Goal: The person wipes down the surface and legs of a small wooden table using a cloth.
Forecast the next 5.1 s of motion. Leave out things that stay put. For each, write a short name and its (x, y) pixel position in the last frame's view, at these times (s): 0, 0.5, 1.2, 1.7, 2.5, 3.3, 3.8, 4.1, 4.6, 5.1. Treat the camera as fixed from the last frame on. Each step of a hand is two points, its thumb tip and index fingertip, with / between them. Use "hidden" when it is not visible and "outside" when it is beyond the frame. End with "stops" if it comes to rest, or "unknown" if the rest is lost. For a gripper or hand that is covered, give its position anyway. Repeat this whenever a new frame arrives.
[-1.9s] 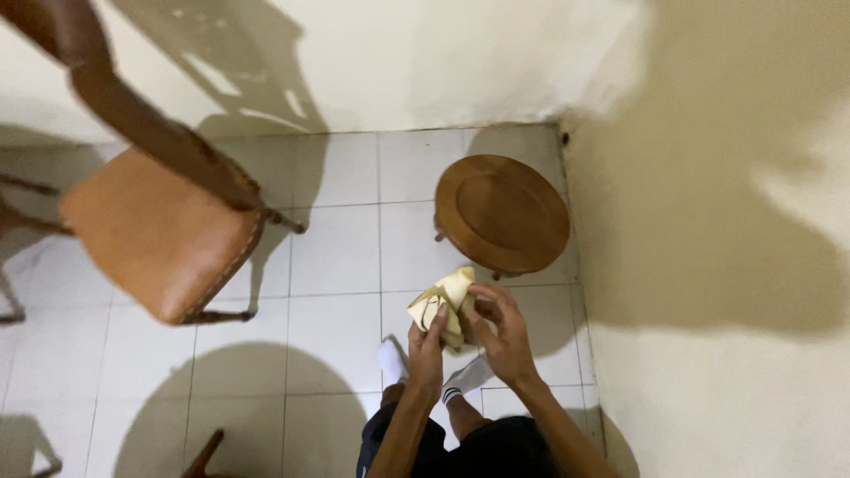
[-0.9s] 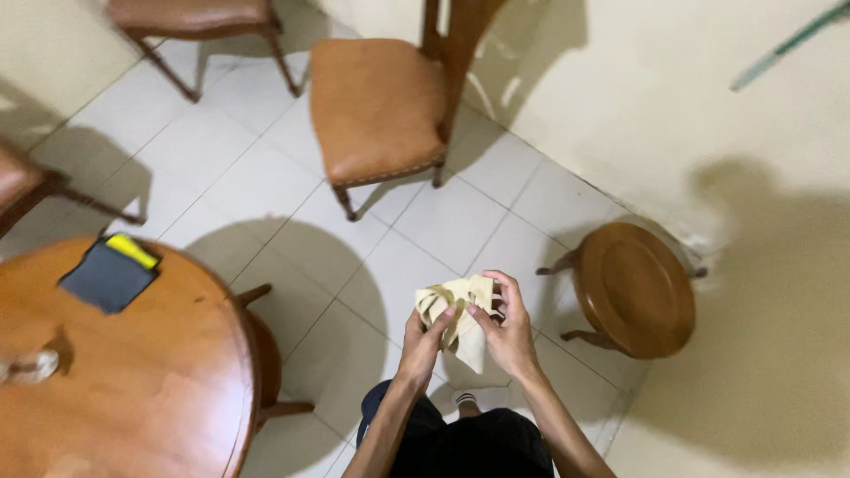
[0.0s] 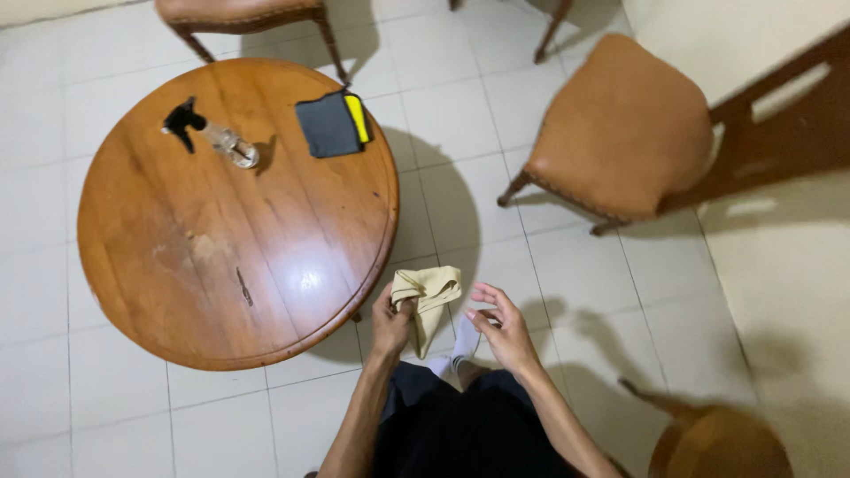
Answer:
pale yellow cloth: (426, 295) (370, 247) (327, 197) (329, 218) (329, 218) (329, 218) (329, 218) hidden hidden hidden
gray and yellow microfiber cloth: (333, 123) (333, 123) (333, 123) (333, 123) (321, 135) (455, 218) (526, 331) (575, 412) outside outside
left hand: (415, 298)/(414, 282) (357, 250)/(353, 236) (324, 203)/(303, 191) (313, 165)/(297, 160) (314, 161)/(311, 166) (423, 197)/(432, 192) (542, 278)/(544, 289) (581, 370)/(578, 376) (691, 464)/(681, 466) outside
right hand: (469, 314)/(475, 284) (422, 244)/(423, 232) (392, 190)/(393, 183) (390, 191)/(394, 185) (409, 194)/(415, 191) (468, 205)/(500, 188) (560, 339)/(570, 331) (615, 432)/(626, 431) outside outside

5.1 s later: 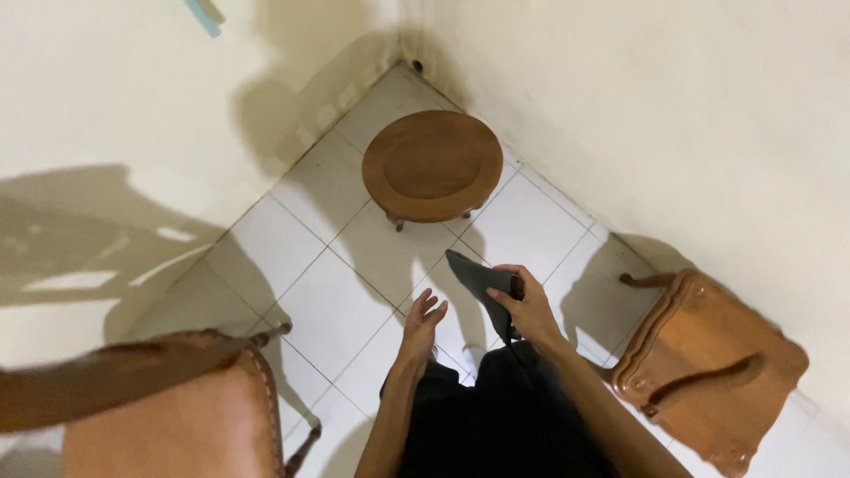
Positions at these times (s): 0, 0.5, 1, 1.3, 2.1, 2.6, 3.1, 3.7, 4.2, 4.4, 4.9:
gray and yellow microfiber cloth: (487, 288) (473, 270) (486, 255) (485, 230) (486, 220) (486, 220) (484, 233) (506, 235) (491, 205) (494, 190) (489, 195)
left hand: (442, 306)/(428, 294) (443, 251)/(446, 245) (457, 238)/(454, 241) (460, 215)/(454, 216) (458, 196)/(446, 182) (476, 207)/(470, 186) (472, 237)/(474, 225) (477, 230)/(476, 219) (458, 208)/(446, 188) (460, 207)/(446, 181) (455, 193)/(435, 168)
right hand: (494, 294)/(497, 276) (489, 257)/(491, 243) (513, 229)/(515, 217) (507, 206)/(508, 195) (502, 201)/(515, 179) (500, 235)/(506, 237) (489, 252)/(494, 254) (524, 212)/(531, 204) (474, 195)/(479, 171) (473, 179)/(483, 151) (473, 184)/(490, 157)

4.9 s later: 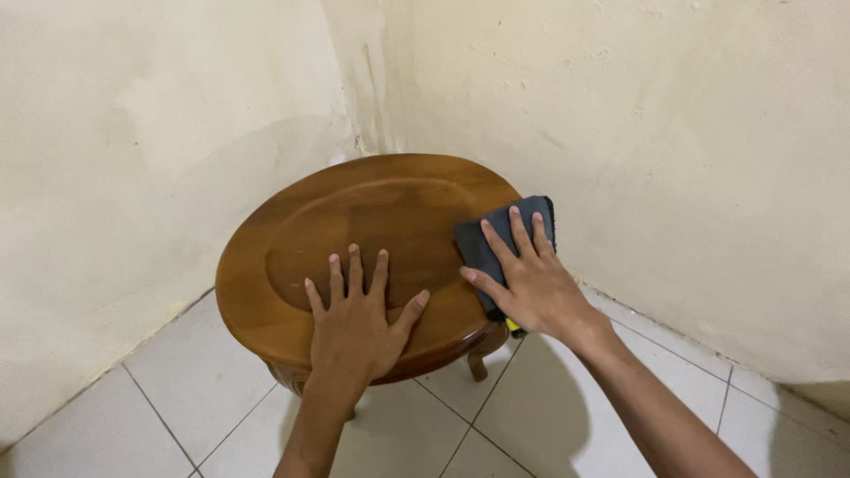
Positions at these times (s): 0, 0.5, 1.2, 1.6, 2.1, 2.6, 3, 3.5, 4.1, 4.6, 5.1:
gray and yellow microfiber cloth: (506, 255) (482, 192) (485, 250) (479, 189) (489, 225) (458, 187) (473, 222) (468, 274) (453, 311) (467, 289) (467, 272)
left hand: (425, 297)/(377, 251) (428, 299)/(383, 247) (426, 292)/(378, 245) (427, 293)/(379, 243) (420, 307)/(376, 262) (414, 302)/(375, 251) (408, 297)/(369, 249) (407, 294)/(369, 246) (383, 270)/(375, 246) (507, 305)/(479, 259) (495, 292)/(474, 246)
right hand: (465, 275)/(489, 224) (439, 207)/(451, 165) (465, 284)/(482, 235) (434, 203)/(452, 159) (451, 251)/(467, 205) (417, 201)/(429, 156) (438, 257)/(443, 211) (440, 319)/(438, 265) (409, 327)/(418, 283) (531, 189)/(497, 189) (530, 189)/(508, 189)

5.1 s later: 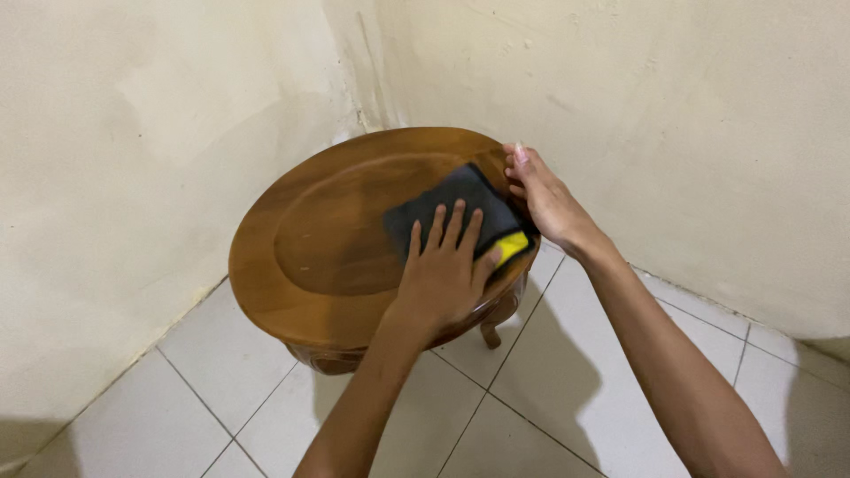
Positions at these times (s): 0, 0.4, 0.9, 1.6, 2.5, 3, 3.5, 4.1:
gray and yellow microfiber cloth: (458, 226) (451, 270) (446, 180) (414, 195) (413, 130) (309, 155) (428, 140) (300, 175)
left hand: (493, 254)/(473, 211) (489, 308)/(461, 253) (489, 205)/(466, 166) (452, 223)/(432, 182) (453, 144)/(433, 108) (349, 160)/(324, 131) (465, 175)/(461, 135) (338, 175)/(312, 148)
right hand: (525, 149)/(506, 153) (496, 168)/(501, 159) (511, 163)/(522, 125) (485, 186)/(514, 137) (462, 202)/(498, 145) (456, 205)/(490, 151) (441, 217)/(477, 152) (448, 221)/(479, 165)

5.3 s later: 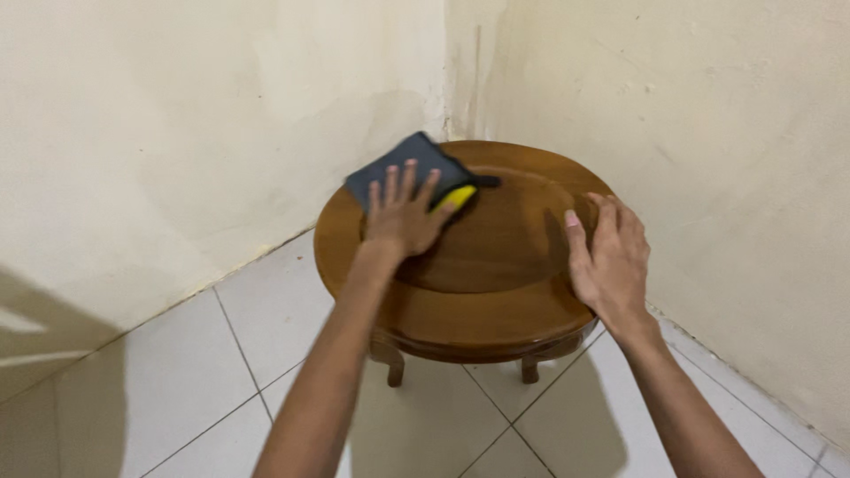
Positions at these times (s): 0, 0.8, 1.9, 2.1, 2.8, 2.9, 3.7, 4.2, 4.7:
gray and yellow microfiber cloth: (410, 181) (490, 230) (346, 210) (342, 216) (452, 288) (456, 287) (427, 270) (578, 262) (604, 235)
left hand: (455, 202)/(434, 168) (530, 264)/(520, 224) (384, 227)/(360, 192) (377, 239)/(354, 203) (490, 331)/(474, 278) (495, 334)/(481, 279) (465, 308)/(452, 260) (610, 312)/(606, 257) (643, 274)/(633, 223)
right hand: (572, 219)/(596, 196) (601, 214)/(607, 192) (523, 275)/(525, 259) (519, 274)/(522, 258) (547, 258)/(552, 240) (558, 256)/(562, 235) (579, 288)/(603, 236) (691, 290)/(708, 238) (718, 295)/(724, 253)

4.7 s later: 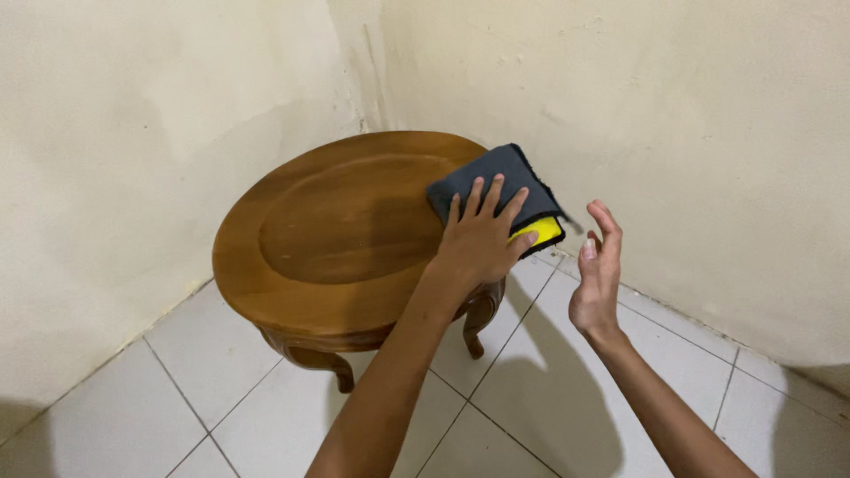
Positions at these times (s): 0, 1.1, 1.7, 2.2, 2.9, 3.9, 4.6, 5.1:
gray and yellow microfiber cloth: (495, 204) (323, 209) (341, 253) (282, 231) (329, 253) (445, 173) (281, 243) (327, 287)
left hand: (533, 235)/(520, 188) (371, 220)/(343, 188) (391, 278)/(360, 240) (329, 250)/(298, 217) (379, 267)/(339, 240) (474, 199)/(456, 164) (313, 258)/(291, 231) (356, 291)/(343, 275)
right hand: (588, 242)/(593, 203) (475, 286)/(485, 222) (472, 285)/(485, 224) (474, 278)/(489, 223) (475, 274)/(490, 220) (474, 276)/(490, 222) (478, 281)/(493, 224) (481, 282)/(495, 227)

